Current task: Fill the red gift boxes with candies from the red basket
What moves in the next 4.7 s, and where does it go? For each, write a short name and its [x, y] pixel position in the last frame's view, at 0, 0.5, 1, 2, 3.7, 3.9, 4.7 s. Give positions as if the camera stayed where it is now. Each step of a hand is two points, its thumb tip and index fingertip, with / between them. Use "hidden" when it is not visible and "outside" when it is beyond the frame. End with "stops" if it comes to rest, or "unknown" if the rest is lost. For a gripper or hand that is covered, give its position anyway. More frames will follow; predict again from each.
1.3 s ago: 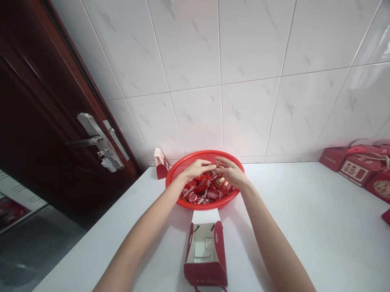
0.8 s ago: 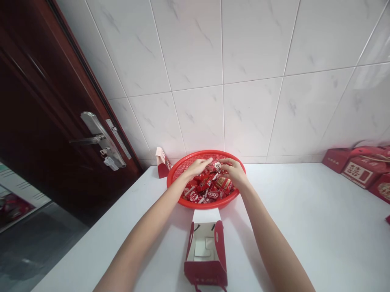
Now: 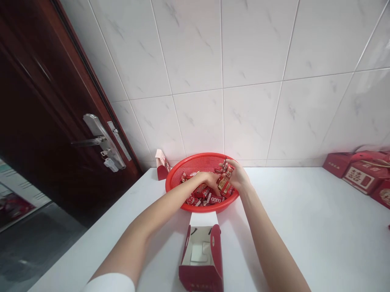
handful of wrapped candies: [226, 169] [229, 170] [226, 167] [229, 167] [243, 160] [243, 160] [227, 162]
left hand: [221, 191]/[225, 181] [217, 177]/[218, 175] [217, 158]/[218, 160] [215, 167]/[217, 164] [215, 170]/[213, 171] [212, 169]/[213, 169] [217, 162]/[219, 158]
right hand: [224, 159]/[226, 161] [224, 160]/[226, 161] [218, 167]/[225, 166] [226, 163]/[227, 158] [244, 156]/[244, 148] [244, 156]/[244, 148] [226, 161]/[227, 153]

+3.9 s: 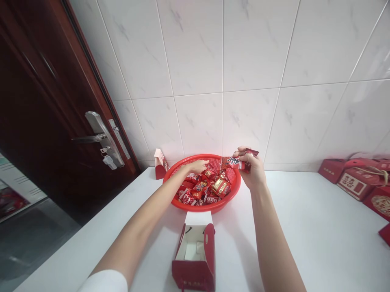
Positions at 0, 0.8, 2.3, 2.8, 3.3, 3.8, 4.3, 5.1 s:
handful of wrapped candies: [239, 162] [224, 164] [206, 171] [212, 170] [210, 168] [204, 171] [191, 208] [194, 243]
red snack packets: hidden hidden [192, 178] [191, 177] [187, 175] [183, 176] [182, 184] [188, 195]
left hand: [209, 170]/[211, 170] [214, 163]/[216, 159] [197, 169]/[203, 169] [198, 169]/[199, 169] [193, 166]/[194, 165] [195, 170]/[196, 170] [186, 186]/[190, 177] [191, 199]/[199, 192]
right hand: [241, 158]/[241, 151] [223, 162]/[224, 155] [200, 171]/[202, 168] [211, 159]/[210, 161] [210, 167]/[213, 158] [201, 172]/[206, 169] [196, 213]/[187, 213] [197, 245]/[194, 248]

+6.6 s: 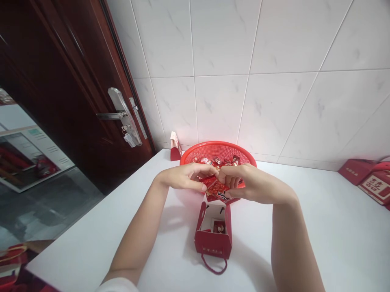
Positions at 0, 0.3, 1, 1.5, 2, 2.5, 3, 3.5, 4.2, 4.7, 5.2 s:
red gift box with cord handles: [213, 231] [213, 231] [213, 231] [215, 234] [208, 230] [230, 221] [254, 273] [250, 262] [250, 257] [249, 262] [251, 274]
red snack packets: [217, 189] [217, 196] [215, 220] [213, 227] [204, 230] [226, 216] [252, 255] [243, 242] hidden hidden hidden
left hand: [208, 190]/[220, 183] [210, 198]/[221, 196] [194, 210]/[210, 207] [206, 213]/[203, 215] [200, 209]/[207, 216] [213, 196]/[217, 204] [228, 223]/[232, 222] [232, 217]/[230, 218] [216, 219]/[231, 221] [222, 219]/[232, 226] [230, 223]/[226, 234]
right hand: [230, 192]/[227, 191] [230, 195]/[229, 194] [222, 211]/[211, 215] [226, 215]/[214, 211] [234, 210]/[226, 202] [253, 203]/[244, 194] [273, 230]/[266, 232] [259, 227]/[253, 211] [273, 230]/[261, 219] [269, 224]/[264, 229] [261, 236]/[261, 225]

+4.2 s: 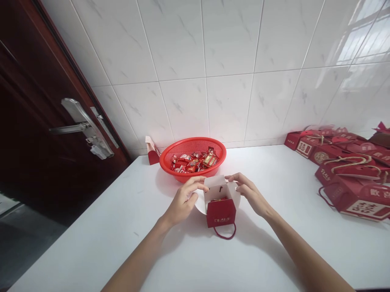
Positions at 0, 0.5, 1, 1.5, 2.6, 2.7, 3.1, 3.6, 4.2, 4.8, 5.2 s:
left hand: [196, 195]/[208, 193] [201, 193]/[210, 196] [206, 192]/[206, 203] [209, 198]/[212, 195] [223, 206]/[214, 185] [223, 206]/[215, 189] [216, 199]/[213, 186] [209, 188]/[210, 189] [206, 194]/[200, 202] [217, 205]/[218, 196] [216, 202]/[216, 192]
right hand: [237, 188]/[230, 184] [234, 185]/[232, 190] [229, 194]/[230, 189] [228, 195]/[229, 188] [223, 194]/[216, 183] [224, 191]/[215, 183] [223, 192]/[217, 181] [222, 197]/[218, 191] [225, 198]/[218, 193] [229, 187]/[223, 186] [229, 189]/[227, 192]

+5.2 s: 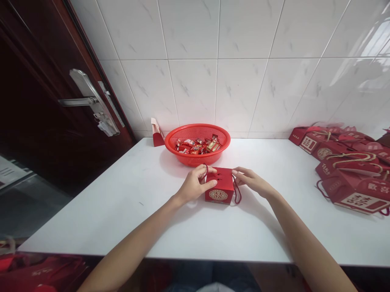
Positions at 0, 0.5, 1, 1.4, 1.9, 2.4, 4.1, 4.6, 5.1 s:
red gift box with cord handles: [219, 187] [220, 184] [223, 175] [228, 181] [232, 181] [228, 171] [221, 185] [219, 187] [222, 193]
left hand: [217, 181]/[217, 173] [215, 177]/[214, 170] [205, 165]/[214, 162] [226, 170]/[225, 162] [227, 173]/[224, 171] [224, 164]/[219, 163] [225, 166]/[219, 174] [203, 188]/[221, 167] [201, 202]/[225, 170]
right hand: [230, 171]/[227, 175] [248, 160]/[244, 154] [235, 152]/[234, 148] [223, 151]/[222, 151] [226, 163]/[221, 158] [227, 149]/[226, 145] [235, 177]/[230, 185] [219, 192]/[220, 190] [240, 205]/[243, 201]

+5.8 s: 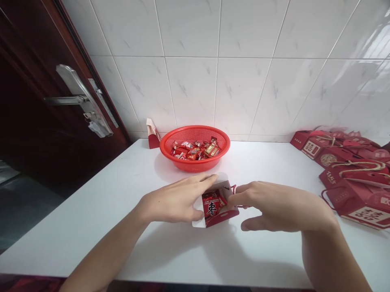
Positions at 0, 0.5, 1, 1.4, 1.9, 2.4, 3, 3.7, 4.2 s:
red gift box with cord handles: [218, 204] [219, 204] [220, 204] [219, 204] [219, 205] [218, 204] [217, 203] [219, 205] [229, 200]
left hand: [201, 212]/[225, 185] [205, 206]/[222, 179] [225, 199]/[220, 190] [222, 203]/[220, 193] [214, 191]/[208, 199] [219, 198]/[218, 193] [198, 203]/[204, 186] [215, 190]/[225, 184] [225, 183]/[232, 168]

